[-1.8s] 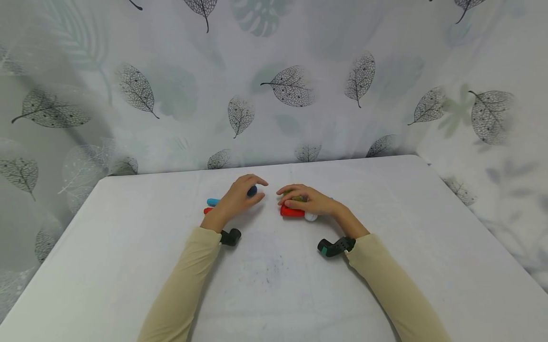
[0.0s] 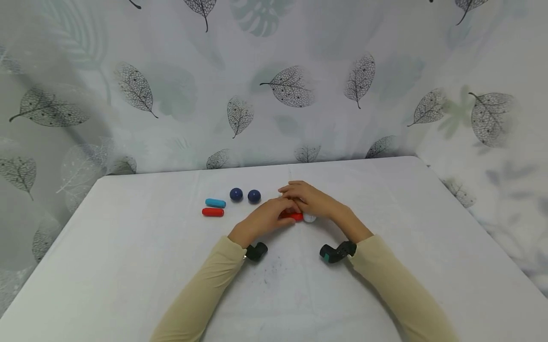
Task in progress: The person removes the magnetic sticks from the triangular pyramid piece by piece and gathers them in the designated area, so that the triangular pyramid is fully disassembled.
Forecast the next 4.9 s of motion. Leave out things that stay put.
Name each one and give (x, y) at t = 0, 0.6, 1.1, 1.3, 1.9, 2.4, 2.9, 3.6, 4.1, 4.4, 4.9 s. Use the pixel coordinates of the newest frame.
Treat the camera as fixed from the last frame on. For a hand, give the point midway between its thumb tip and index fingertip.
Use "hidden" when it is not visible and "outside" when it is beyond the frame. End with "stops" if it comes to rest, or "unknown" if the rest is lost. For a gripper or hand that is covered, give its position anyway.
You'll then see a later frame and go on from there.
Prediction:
red magnetic stick: (294, 217) (292, 217) (291, 219) (291, 219) (277, 224) (255, 230) (228, 234) (211, 227) (208, 224) stops
left hand: (299, 218) (298, 219) (299, 221) (299, 222) (284, 229) (262, 234) (235, 237) (217, 231) (218, 223) (221, 218) (238, 225)
right hand: (289, 200) (302, 216) stops

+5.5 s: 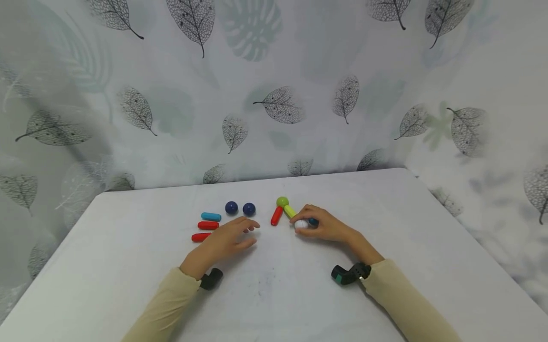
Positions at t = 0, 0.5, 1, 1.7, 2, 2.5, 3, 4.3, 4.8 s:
red magnetic stick: (277, 216) (277, 220) (277, 221) (276, 222) (275, 222) (275, 224) (269, 224) (213, 236) (202, 244)
green ball: (283, 202) (283, 205) (283, 209) (287, 214) (287, 215) (292, 215) stops
white ball: (301, 225) (301, 230) (301, 235) (292, 245) (296, 246) (301, 245) stops
yellow-green magnetic stick: (290, 212) (291, 217) (291, 220) (290, 229) (292, 231) (296, 230) stops
left hand: (259, 236) (276, 229) (280, 223) (281, 223) (280, 222) (280, 225) (274, 226) (216, 240) (206, 247)
right hand: (296, 228) (297, 233) (296, 230) (287, 218) (288, 216) (292, 213) stops

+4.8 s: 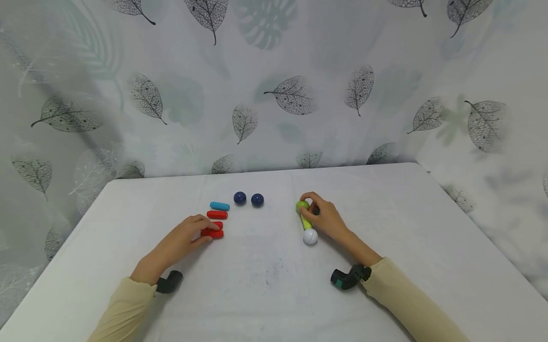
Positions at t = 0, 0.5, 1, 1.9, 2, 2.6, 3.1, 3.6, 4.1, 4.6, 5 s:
green ball: (302, 207) (302, 207) (300, 208) (290, 220) (290, 220) (288, 225) (287, 222) (286, 220) (284, 218) (278, 205) (272, 201)
white ball: (310, 237) (310, 237) (315, 237) (321, 239) (321, 240) (321, 240) (320, 240) (320, 239) (324, 240) stops
left hand: (216, 237) (218, 235) (233, 231) (285, 225) (287, 224) (292, 226) (291, 224) (292, 222) (290, 219) (282, 207) (276, 202)
right hand: (302, 206) (302, 208) (299, 209) (295, 222) (295, 223) (299, 230) stops

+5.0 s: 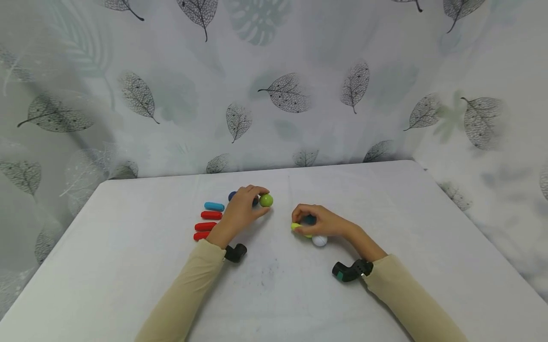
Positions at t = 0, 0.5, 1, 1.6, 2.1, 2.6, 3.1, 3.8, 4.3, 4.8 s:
white ball: (319, 240) (319, 240) (318, 240) (316, 240) (314, 241) (315, 239) (311, 240) (274, 233) (271, 232) (270, 227)
yellow-green magnetic stick: (301, 230) (300, 230) (300, 230) (299, 229) (303, 233) hidden hidden (289, 225) stops
left hand: (271, 201) (271, 202) (274, 199) (287, 208) (299, 226) (315, 241) (314, 243) (280, 235) (278, 233) (278, 229)

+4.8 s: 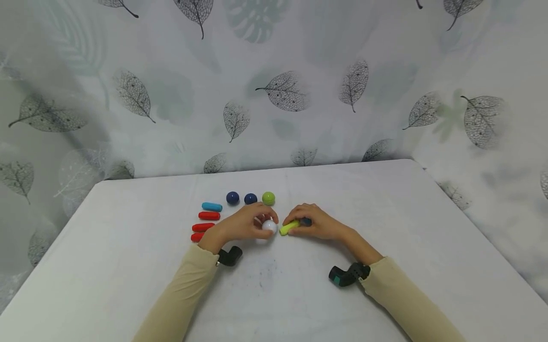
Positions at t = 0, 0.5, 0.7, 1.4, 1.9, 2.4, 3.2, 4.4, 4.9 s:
white ball: (269, 228) (282, 214) (287, 207) (286, 196) (288, 200) stops
yellow-green magnetic stick: (289, 227) (290, 228) (291, 227) (291, 228) (291, 228) (290, 227) (289, 226) (274, 233) (251, 233)
left hand: (276, 229) (290, 216) (292, 209) (294, 198) (295, 199) (296, 199) (290, 226) (273, 236) (251, 237)
right hand: (289, 230) (290, 231) (290, 231) (290, 231) (290, 231) (290, 230) (293, 228) (310, 221) (310, 220)

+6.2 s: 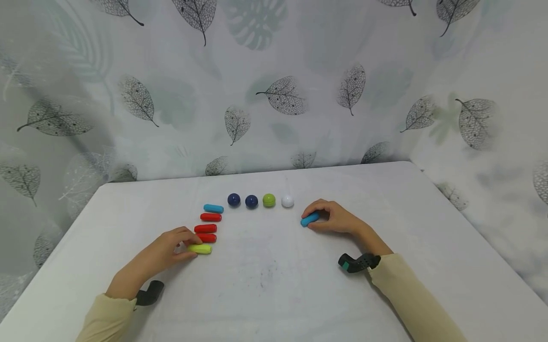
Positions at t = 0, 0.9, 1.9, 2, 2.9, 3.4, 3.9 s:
blue magnetic stick: (310, 219) (310, 218) (308, 222) (307, 222) (304, 225) (291, 229) (274, 242)
left hand: (200, 252) (232, 240) (292, 231) (295, 230) (302, 227) (289, 232) (272, 246)

